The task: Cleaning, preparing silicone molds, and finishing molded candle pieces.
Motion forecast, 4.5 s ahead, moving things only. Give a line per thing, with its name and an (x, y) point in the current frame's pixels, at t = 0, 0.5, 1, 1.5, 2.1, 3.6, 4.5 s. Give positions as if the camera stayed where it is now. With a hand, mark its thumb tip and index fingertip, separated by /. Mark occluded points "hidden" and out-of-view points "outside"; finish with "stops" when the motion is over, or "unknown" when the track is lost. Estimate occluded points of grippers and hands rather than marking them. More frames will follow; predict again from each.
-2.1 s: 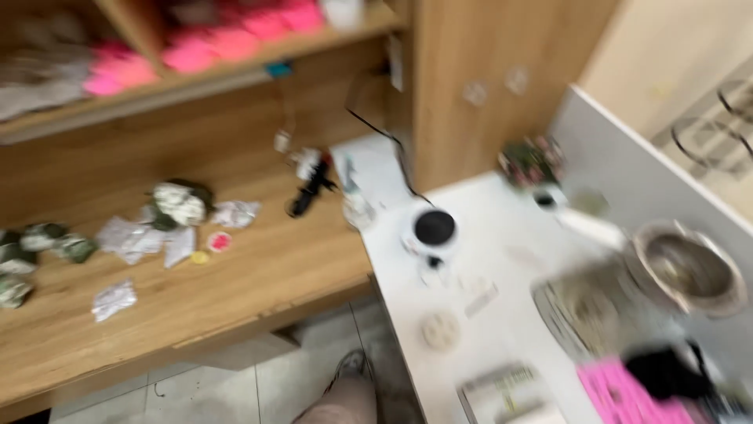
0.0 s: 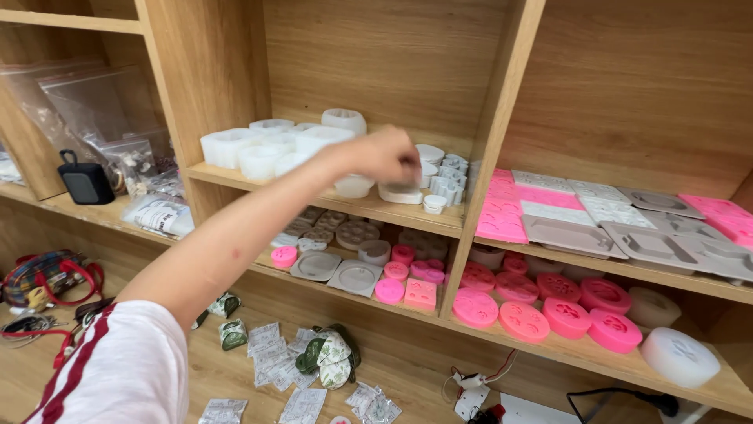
large white petal silicone mold: (400, 193) (399, 186) (570, 408) outside outside outside outside
left hand: (415, 174)/(415, 166) (412, 201)/(408, 172) outside/(586, 358) outside outside outside outside

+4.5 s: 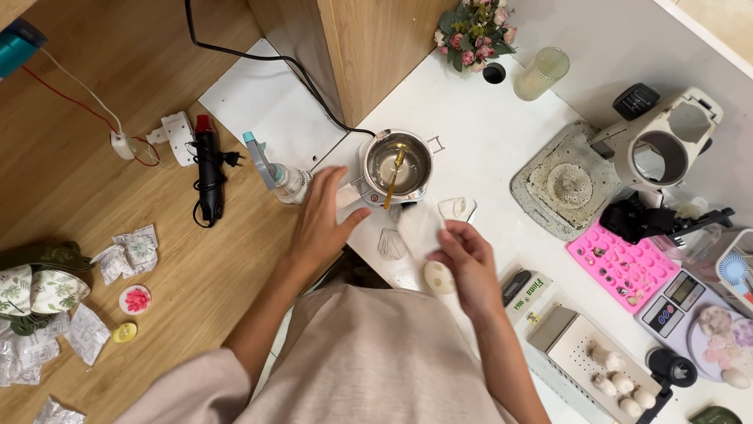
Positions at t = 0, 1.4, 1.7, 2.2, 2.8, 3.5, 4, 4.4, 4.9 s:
large white petal silicone mold: (421, 231) (340, 144) (345, 143) (386, 158) (364, 159) (380, 163) (369, 159) (375, 160) (384, 162)
long gold spoon: (393, 179) (414, 170) (413, 171) (426, 167) (427, 170) (416, 172) (435, 171) (424, 176) (427, 170)
left hand: (367, 221)/(344, 171) (308, 129)/(335, 134) (317, 140)/(332, 128) (369, 157)/(378, 143) (346, 162)/(354, 152) (360, 164)/(369, 156) (357, 161)/(362, 151) (365, 158)/(365, 149) (370, 154)/(374, 150)
right hand: (444, 232)/(437, 227) (420, 176)/(420, 170) (437, 172)/(431, 170) (471, 178)/(461, 174) (448, 169)/(442, 167) (458, 178)/(449, 175) (471, 174)/(464, 171) (456, 182)/(448, 180) (463, 176)/(455, 174)

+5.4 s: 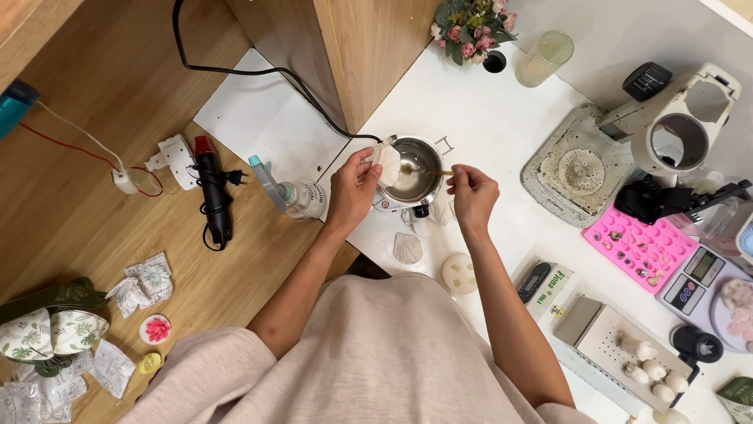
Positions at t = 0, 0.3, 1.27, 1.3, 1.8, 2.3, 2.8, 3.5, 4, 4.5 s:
large white petal silicone mold: (386, 165) (384, 165) (385, 164) (384, 164) (393, 155) (400, 152) (389, 153) (393, 153) (392, 151) (383, 150)
right hand: (460, 169)/(455, 168) (484, 179)/(475, 174) (459, 175)/(452, 175) (461, 177)/(453, 176) (478, 181)/(468, 178) (488, 184)/(479, 180) (462, 175)/(457, 173) (483, 183)/(473, 178) (484, 178)/(476, 174) (469, 188)/(460, 186)

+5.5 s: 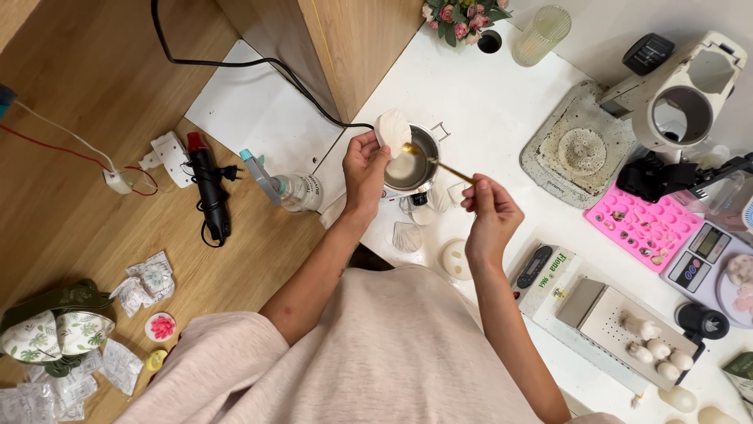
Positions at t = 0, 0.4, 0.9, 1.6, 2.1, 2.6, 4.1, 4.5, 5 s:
large white petal silicone mold: (393, 133) (396, 140) (400, 151) (404, 152) (392, 149) (389, 150) (395, 158) (391, 150) (388, 145)
right hand: (480, 180)/(471, 176) (458, 165)/(453, 166) (486, 174)/(478, 172) (478, 178)/(471, 177) (478, 168)/(473, 165) (481, 174)/(475, 173) (468, 178)/(462, 177) (471, 181)/(465, 180) (460, 171)/(457, 166)

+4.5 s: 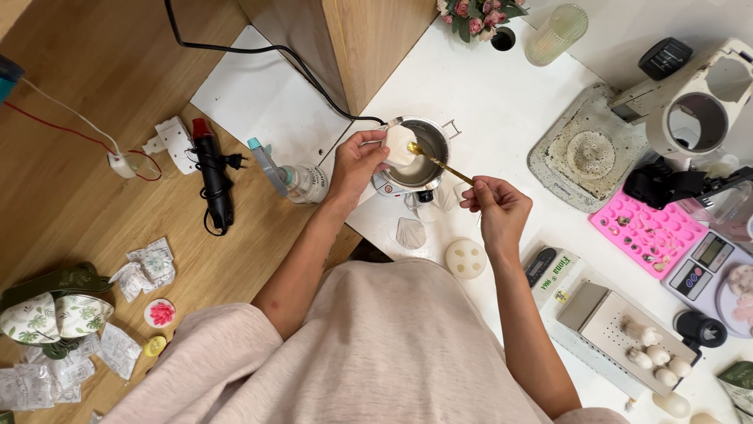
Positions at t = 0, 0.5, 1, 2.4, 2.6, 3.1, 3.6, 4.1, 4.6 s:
large white petal silicone mold: (400, 146) (398, 141) (401, 141) (404, 148) (408, 153) (411, 155) (408, 156) (407, 157) (414, 156)
long gold spoon: (441, 164) (445, 163) (446, 163) (453, 166) (458, 156) (449, 157) (447, 164) (452, 154) (445, 160)
right hand: (480, 180)/(474, 179) (469, 170)/(465, 165) (485, 177)/(478, 175) (484, 182)/(476, 179) (499, 175)/(491, 173) (487, 171)/(480, 169) (467, 166)/(461, 165) (492, 171)/(484, 171) (482, 175)/(477, 173)

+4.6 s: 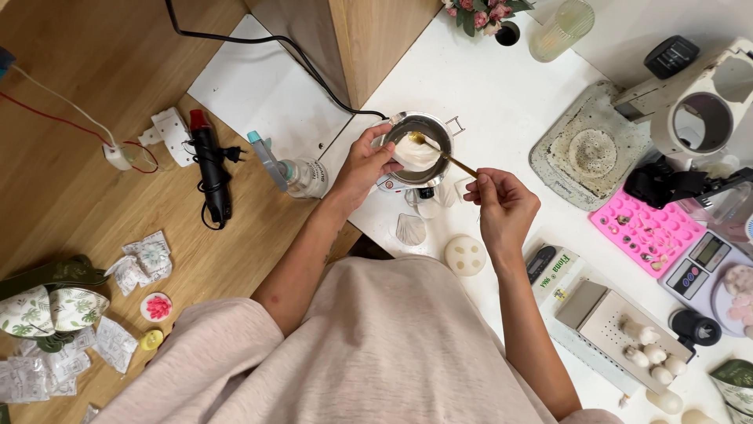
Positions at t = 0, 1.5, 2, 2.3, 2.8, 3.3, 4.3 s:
long gold spoon: (447, 157) (461, 149) (454, 167) (443, 161) (443, 159) (447, 166) (461, 150)
right hand: (485, 173)/(479, 171) (493, 164)/(487, 159) (476, 171)/(469, 171) (484, 178)/(477, 176) (480, 179)/(475, 175) (469, 167)/(465, 166) (491, 167)/(486, 162)

